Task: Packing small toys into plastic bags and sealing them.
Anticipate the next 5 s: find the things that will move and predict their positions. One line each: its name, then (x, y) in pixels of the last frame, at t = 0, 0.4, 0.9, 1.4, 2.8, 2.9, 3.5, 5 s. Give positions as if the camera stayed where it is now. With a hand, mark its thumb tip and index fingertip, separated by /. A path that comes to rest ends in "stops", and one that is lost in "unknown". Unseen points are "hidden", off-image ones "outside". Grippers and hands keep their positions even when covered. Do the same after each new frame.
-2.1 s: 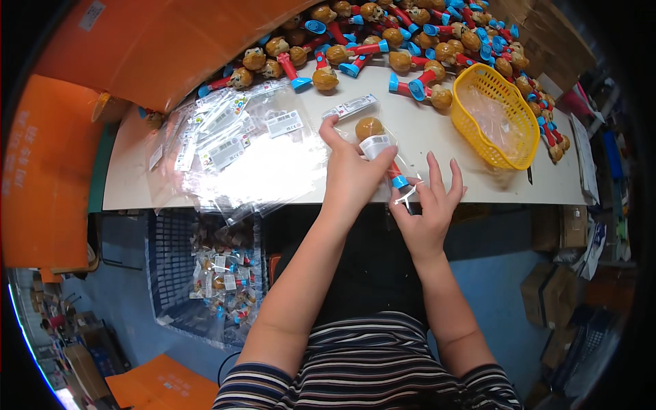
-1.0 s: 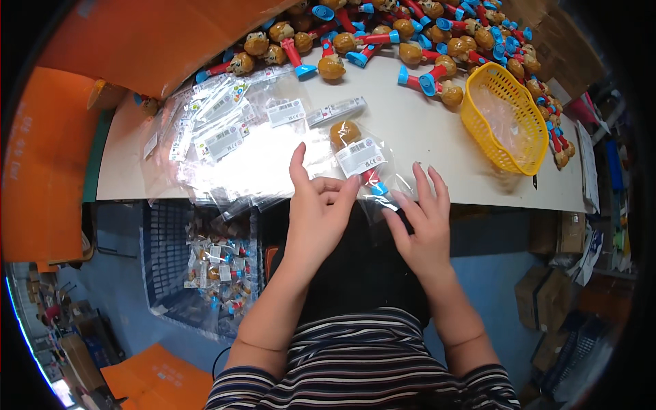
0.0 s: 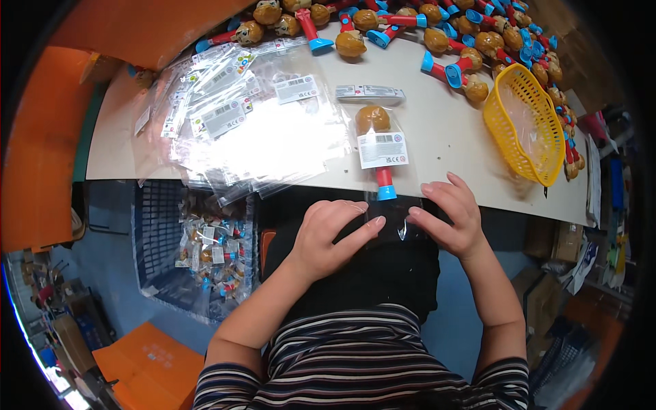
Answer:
monkey toy in clear bag: (381, 152) (387, 157) (393, 162) (385, 171) (390, 171) (390, 171) (391, 167) hidden
left hand: (369, 235)/(378, 224) (363, 229)/(360, 225) (382, 234)/(375, 233) (370, 256)/(387, 237) (364, 236)/(365, 236) (365, 235)/(366, 236) (369, 222)/(360, 211) (322, 159)/(316, 146)
right hand: (416, 219)/(416, 209) (417, 222)/(414, 212) (421, 224)/(414, 220) (420, 237)/(418, 229) (425, 225)/(422, 227) (424, 224)/(422, 227) (418, 226)/(422, 211) (343, 145)/(352, 140)

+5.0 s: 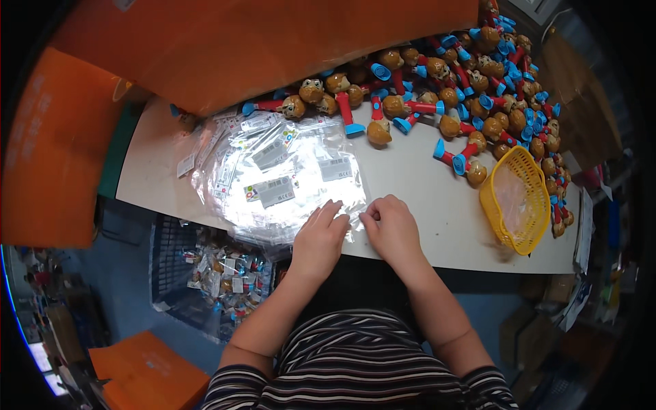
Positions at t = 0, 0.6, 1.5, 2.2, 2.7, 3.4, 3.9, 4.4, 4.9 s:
red and blue monkey toy: (377, 121) (377, 121) (377, 121) (421, 138) (393, 236) (408, 221) (392, 226) (378, 205) (383, 196)
clear plastic bag with label: (336, 172) (343, 173) (344, 194) (343, 188) (345, 189) (388, 183) (366, 194) (373, 199) (381, 199)
left hand: (347, 227)/(344, 216) (362, 214)/(357, 210) (351, 227)/(350, 220) (360, 228)/(359, 221) (366, 216)/(364, 212) (400, 239)/(402, 232) (392, 240)/(394, 231) (399, 251)/(401, 243) (400, 262)/(403, 253)
right hand: (365, 216)/(372, 211) (396, 200)/(384, 214) (370, 211)/(376, 225) (406, 153)/(412, 139) (403, 250)/(406, 236) (408, 246)/(423, 235) (402, 260)/(412, 237) (407, 244)/(422, 224) (396, 241)/(407, 207)

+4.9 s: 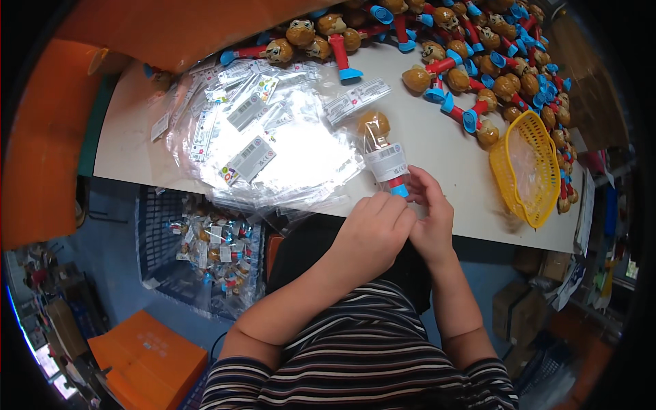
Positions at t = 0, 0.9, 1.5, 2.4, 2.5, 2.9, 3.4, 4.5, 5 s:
red and blue monkey toy: (384, 152) (383, 160) (391, 154) (384, 151) (383, 149) (388, 167) (384, 162) (382, 176) (381, 174)
clear plastic bag with label: (382, 154) (380, 159) (389, 154) (383, 155) (382, 155) (382, 160) (380, 156) (380, 174) (380, 173)
left hand: (403, 228)/(407, 219) (364, 221)/(357, 212) (381, 236)/(388, 222) (383, 135)/(379, 129) (381, 133)/(380, 128) (398, 153)/(364, 131) (396, 151)/(376, 139) (352, 130)/(369, 128) (359, 137)/(376, 136)
right hand: (397, 204)/(411, 166) (406, 221)/(413, 199) (397, 231)/(401, 215) (418, 230)/(436, 221) (425, 231)/(442, 220) (415, 217)/(431, 199) (406, 213)/(420, 196) (404, 216)/(419, 200) (401, 216)/(416, 200)

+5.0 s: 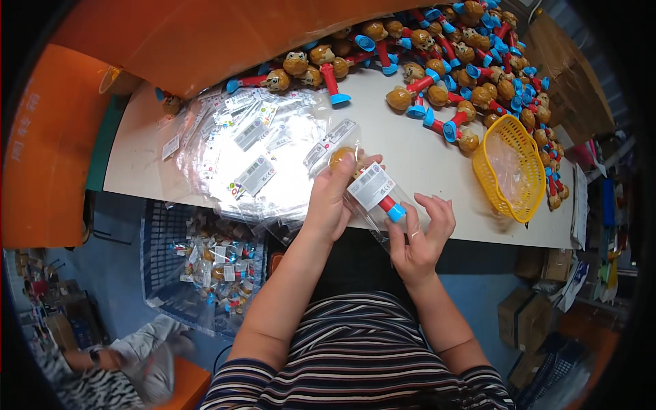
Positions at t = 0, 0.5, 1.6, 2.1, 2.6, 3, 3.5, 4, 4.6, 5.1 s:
red and blue monkey toy: (369, 184) (365, 182) (354, 185) (348, 181) (347, 179) (348, 178) (355, 173) (348, 174) (350, 174) (353, 184)
clear plastic bag with label: (369, 184) (366, 182) (356, 186) (351, 181) (351, 179) (352, 178) (358, 177) (351, 173) (354, 175) (354, 185)
thin adhesive backing strip: hidden hidden hidden hidden hidden (369, 240) (314, 221) hidden hidden hidden
left hand: (348, 153)/(364, 152) (377, 186)/(388, 187) (387, 251)/(387, 243) (376, 253)/(377, 242) (378, 250)/(378, 242) (371, 259)/(369, 253) (293, 198)/(296, 194) (509, 149)/(511, 147) (328, 243)/(352, 221) (334, 245)/(334, 239)
right hand: (391, 223)/(403, 206) (388, 220)/(401, 201) (396, 236)/(389, 238) (392, 232)/(385, 233) (386, 232)/(380, 236) (389, 228)/(383, 232) (390, 226)/(384, 229) (383, 229)/(385, 222) (395, 238)/(399, 223) (383, 243)/(384, 233)

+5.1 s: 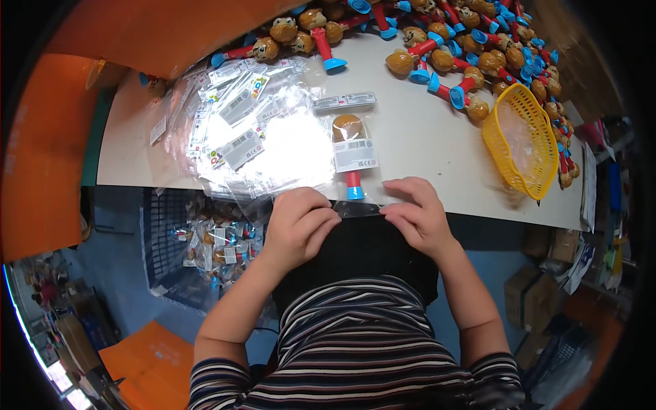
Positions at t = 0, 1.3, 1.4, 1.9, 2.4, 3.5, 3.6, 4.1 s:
red and blue monkey toy: (352, 155) (355, 156) (357, 161) (173, 242) hidden hidden hidden hidden
clear plastic bag with label: (354, 155) (357, 159) (358, 162) (171, 239) hidden hidden hidden hidden
clear plastic bag with label: (241, 150) (241, 150) (241, 150) (241, 150) (241, 150) (310, 91) (322, 134) (329, 131)
left hand: (333, 221)/(333, 215) (352, 204)/(328, 176) (355, 202)/(319, 162) (181, 266)/(159, 267) (285, 213)/(278, 189) (396, 217)/(352, 106) (372, 197)/(360, 133) (359, 181)/(349, 159)
right hand: (387, 218)/(388, 208) (384, 208)/(386, 201) (377, 216)/(378, 209) (344, 193)/(344, 184) (355, 199)/(355, 196) (366, 135)/(338, 123) (372, 153)/(360, 159) (358, 140)/(358, 162)

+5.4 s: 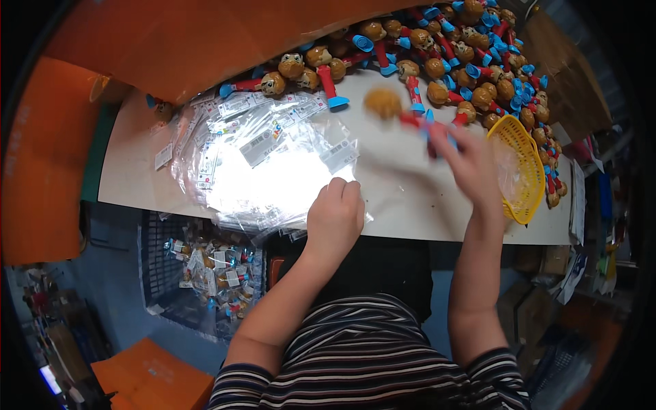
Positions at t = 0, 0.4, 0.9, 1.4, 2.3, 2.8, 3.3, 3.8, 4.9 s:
red and blue monkey toy: (406, 116) (393, 204) (393, 214) (389, 196) (393, 171) (395, 171) (391, 173) (404, 169) (403, 165)
clear plastic bag with label: (338, 156) (345, 152) (363, 158) (368, 160) (391, 170) (397, 170) (397, 171) (409, 167) (410, 163)
thin adhesive backing strip: hidden hidden hidden hidden hidden hidden hidden (401, 239) (320, 219)
left hand: (352, 199)/(355, 188) (362, 184)/(363, 179) (387, 194)/(387, 190) (390, 207)/(392, 199) (408, 231)/(408, 225) (404, 240)/(408, 228) (408, 241)/(412, 229) (390, 244)/(387, 239) (304, 209)/(305, 211)
right hand: (431, 138)/(426, 130) (409, 221)/(411, 207) (394, 224)/(403, 207) (401, 231)/(409, 201) (401, 213)/(418, 188) (421, 223)/(413, 219) (421, 226)/(406, 224) (434, 212)/(420, 214) (435, 212)/(422, 214)

